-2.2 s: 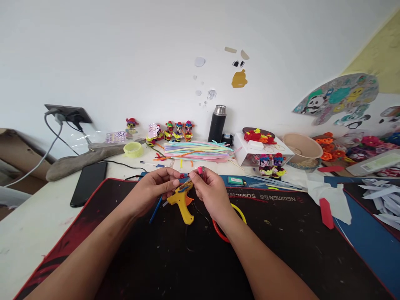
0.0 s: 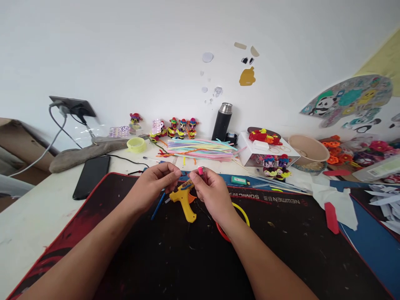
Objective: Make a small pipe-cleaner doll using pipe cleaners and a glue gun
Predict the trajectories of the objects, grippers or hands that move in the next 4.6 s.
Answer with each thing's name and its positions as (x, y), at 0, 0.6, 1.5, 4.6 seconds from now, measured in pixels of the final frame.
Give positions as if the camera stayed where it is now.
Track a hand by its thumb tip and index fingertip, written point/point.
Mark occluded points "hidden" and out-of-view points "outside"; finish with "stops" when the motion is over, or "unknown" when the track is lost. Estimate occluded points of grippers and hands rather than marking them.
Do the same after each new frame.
left hand: (185, 171)/(178, 179) (185, 171)/(179, 180) (186, 176)/(187, 173) (185, 169)/(179, 180)

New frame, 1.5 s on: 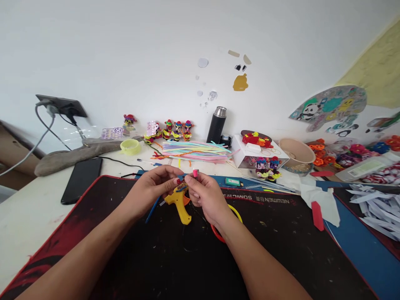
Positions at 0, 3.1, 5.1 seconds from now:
left hand: (182, 178)/(183, 175) (180, 171)/(174, 182) (177, 170)/(175, 171)

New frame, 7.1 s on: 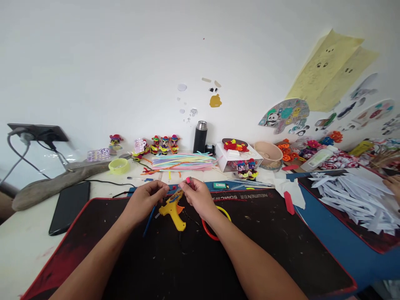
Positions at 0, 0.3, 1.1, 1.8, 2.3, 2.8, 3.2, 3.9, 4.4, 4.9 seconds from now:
blue pipe cleaner: (152, 216) (152, 215) (152, 216) (151, 217) (148, 226) stops
left hand: (175, 187)/(168, 194) (173, 186)/(167, 192) (174, 187)/(168, 194) (173, 190)/(170, 185) (173, 192)/(172, 188) (173, 191)/(171, 190) stops

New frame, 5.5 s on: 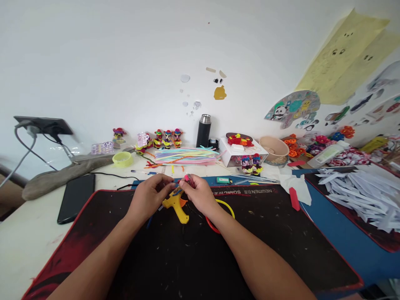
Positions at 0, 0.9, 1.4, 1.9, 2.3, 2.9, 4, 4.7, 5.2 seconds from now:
small pink pipe-cleaner doll piece: (186, 178) (186, 179) (188, 177) (187, 178) (188, 178) (188, 177) (186, 179) (185, 180) (182, 186)
blue pipe cleaner: (150, 220) (153, 210) (154, 208) (154, 209) (153, 209) (154, 209) (153, 210) (151, 215) (152, 214)
left hand: (174, 184)/(172, 184) (179, 182)/(172, 190) (175, 178)/(168, 188) (176, 179)/(170, 188) (176, 179)/(170, 188) (178, 182)/(176, 187) (176, 179)/(173, 186) (180, 184)/(175, 189) (178, 189)/(173, 195)
right hand: (180, 181)/(183, 187) (181, 181)/(184, 187) (181, 180)/(184, 185) (179, 180)/(182, 186) (180, 178)/(184, 184) (178, 180)/(183, 185) (178, 181)/(181, 186) (177, 183)/(182, 188) (176, 190)/(182, 194)

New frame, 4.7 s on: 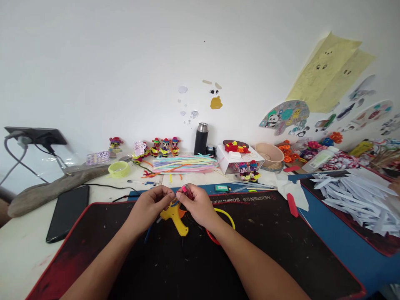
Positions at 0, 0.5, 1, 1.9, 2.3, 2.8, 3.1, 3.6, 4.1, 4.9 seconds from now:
blue pipe cleaner: (149, 229) (151, 227) (151, 226) (151, 227) (153, 222) (153, 222) (153, 222) (153, 221) (152, 224) (151, 227)
left hand: (179, 194)/(173, 199) (177, 200)/(172, 205) (179, 195)/(172, 201) (180, 195)/(174, 202) (179, 194)/(172, 200) (178, 196)/(173, 203) (178, 195)/(173, 202) (171, 187)/(171, 193) (176, 193)/(173, 200) (177, 192)/(172, 201)

